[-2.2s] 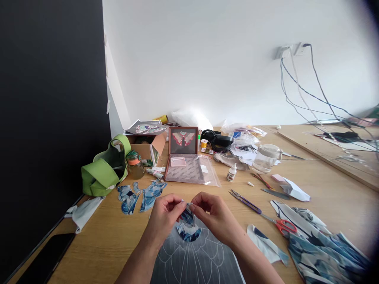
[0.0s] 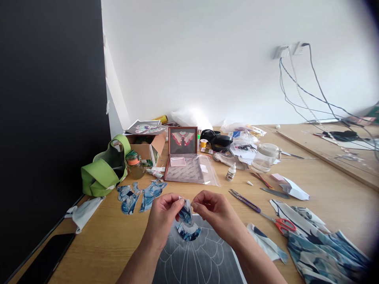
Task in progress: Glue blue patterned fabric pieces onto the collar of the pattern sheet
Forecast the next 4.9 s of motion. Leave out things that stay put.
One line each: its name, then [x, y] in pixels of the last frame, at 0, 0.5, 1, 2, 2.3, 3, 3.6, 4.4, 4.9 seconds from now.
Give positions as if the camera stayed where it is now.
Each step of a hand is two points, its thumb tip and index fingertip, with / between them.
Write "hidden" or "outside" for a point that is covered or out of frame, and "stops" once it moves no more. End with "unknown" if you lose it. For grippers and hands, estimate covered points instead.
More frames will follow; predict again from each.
small blue patterned fabric piece: [185, 212] [176, 208] [175, 215] [159, 224] [160, 225] [163, 226] [158, 225] [157, 219] [182, 242]
dark pattern sheet with white outlines: [194, 259] [194, 259] [194, 259] [183, 265] [178, 270] [181, 270] stops
white fabric scrap with navy leaf: [265, 244] [265, 244] [265, 244] [265, 244] [265, 244] [249, 236] [222, 211] [238, 212] [266, 263]
crescent-shaped paper template: hidden [180, 202] [179, 208] [163, 216] [164, 217] [167, 218] [162, 216] [162, 212] [185, 232]
left hand: [186, 199]/[185, 207] [174, 196]/[174, 198] [174, 203]/[173, 202] [155, 208]/[153, 205] [154, 211]/[152, 206] [157, 212]/[155, 206] [152, 209]/[150, 205] [151, 208]/[146, 200] unknown
right hand: [192, 205]/[195, 210] [264, 270]/outside unknown

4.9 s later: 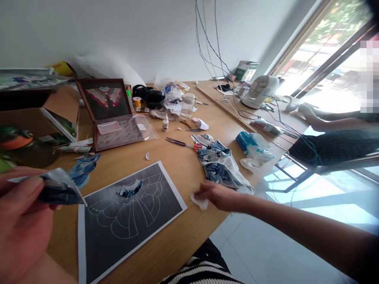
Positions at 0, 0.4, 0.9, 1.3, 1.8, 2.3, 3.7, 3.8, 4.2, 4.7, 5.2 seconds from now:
small blue patterned fabric piece: [117, 190] [139, 190] [160, 191] [165, 187] [167, 181] [166, 197] [165, 154] stops
white fabric scrap with navy leaf: [190, 172] [207, 194] [191, 166] stops
crescent-shaped paper template: [116, 181] [141, 183] [165, 186] [169, 185] [163, 199] [157, 218] [143, 194] [142, 195] [141, 197] [143, 196] [181, 180]

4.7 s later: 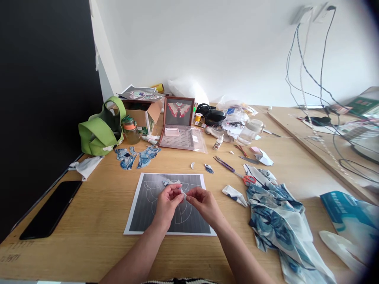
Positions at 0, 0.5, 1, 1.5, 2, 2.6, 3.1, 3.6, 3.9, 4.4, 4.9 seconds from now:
crescent-shaped paper template: [184, 193] [220, 201] [223, 204] [220, 202] [219, 204] [222, 209] [207, 213] [202, 211] [208, 206] [221, 215] [221, 217]
left hand: [186, 193]/[182, 186] [186, 191]/[179, 183] [186, 191]/[181, 188] [187, 194]/[188, 201] [192, 195]/[192, 203] [194, 198]/[193, 206] [207, 213]/[205, 213] [203, 206]/[201, 214] [198, 203]/[195, 196] unknown
right hand: [185, 196]/[188, 198] [224, 208]/[220, 206] [245, 227]/[245, 231] [224, 205]/[220, 204] [226, 208]/[223, 207] [227, 212]/[225, 211] [208, 215]/[209, 214] [205, 217]/[203, 209] [215, 213]/[214, 208] [224, 226]/[225, 225] [279, 230]/[272, 228]

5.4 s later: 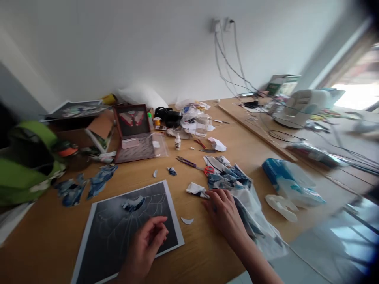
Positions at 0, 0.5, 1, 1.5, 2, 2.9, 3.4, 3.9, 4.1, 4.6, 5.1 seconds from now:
white fabric scrap with navy leaf: [197, 190] [208, 177] [169, 206] [168, 220] [157, 223] [159, 255] [160, 281] [148, 260] [152, 256] [164, 266] [143, 277]
left hand: [167, 229]/[168, 222] [154, 231]/[160, 225] [164, 211]/[168, 199] [159, 218]/[168, 225] [154, 225]/[159, 230] [142, 254]/[144, 262] [146, 273]/[148, 260] [129, 241]/[132, 251] [131, 239]/[133, 249] [144, 249]/[146, 253] [142, 257]/[141, 268]
right hand: [205, 202]/[206, 195] [204, 173]/[206, 180] [166, 197]/[167, 208] [165, 192]/[168, 204] [158, 220]/[157, 208] [139, 249]/[144, 234] [137, 268]/[142, 263] [151, 256]/[157, 251] [154, 243]/[160, 245] [163, 240]/[168, 245] [192, 226]/[192, 228]

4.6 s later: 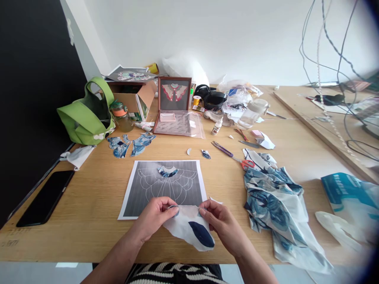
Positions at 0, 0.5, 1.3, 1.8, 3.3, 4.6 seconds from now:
white fabric scrap with navy leaf: [189, 226] [175, 228] [167, 199] [173, 146] [167, 148] [167, 149]
crescent-shaped paper template: [216, 201] [216, 202] [218, 193] [203, 149] [168, 141] [166, 141]
left hand: [182, 208]/[180, 211] [182, 214]/[177, 220] [170, 181]/[166, 184] [168, 137]/[167, 140] [158, 147]/[163, 147] [161, 147]/[164, 147]
right hand: [200, 208]/[199, 213] [224, 207]/[221, 208] [218, 194]/[221, 198] [203, 150]/[206, 153] [170, 137]/[168, 139] [169, 139]/[164, 138]

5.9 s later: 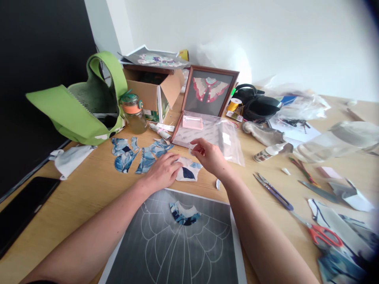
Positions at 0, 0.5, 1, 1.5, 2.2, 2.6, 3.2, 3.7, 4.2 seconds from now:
left hand: [177, 168]/[183, 167] [177, 168]/[183, 165] [176, 168]/[183, 166] [176, 167]/[182, 163] [202, 179]/[201, 166] [187, 156]/[186, 159] [175, 157]/[180, 158] [175, 163]/[183, 164] [175, 163]/[183, 165]
right hand: [194, 152]/[190, 146] [201, 148]/[196, 141] [203, 145]/[205, 138] [235, 194]/[235, 185] [224, 185]/[222, 176] [191, 155]/[189, 151] [191, 159]/[190, 155] [190, 160]/[186, 157] [191, 159]/[187, 157]

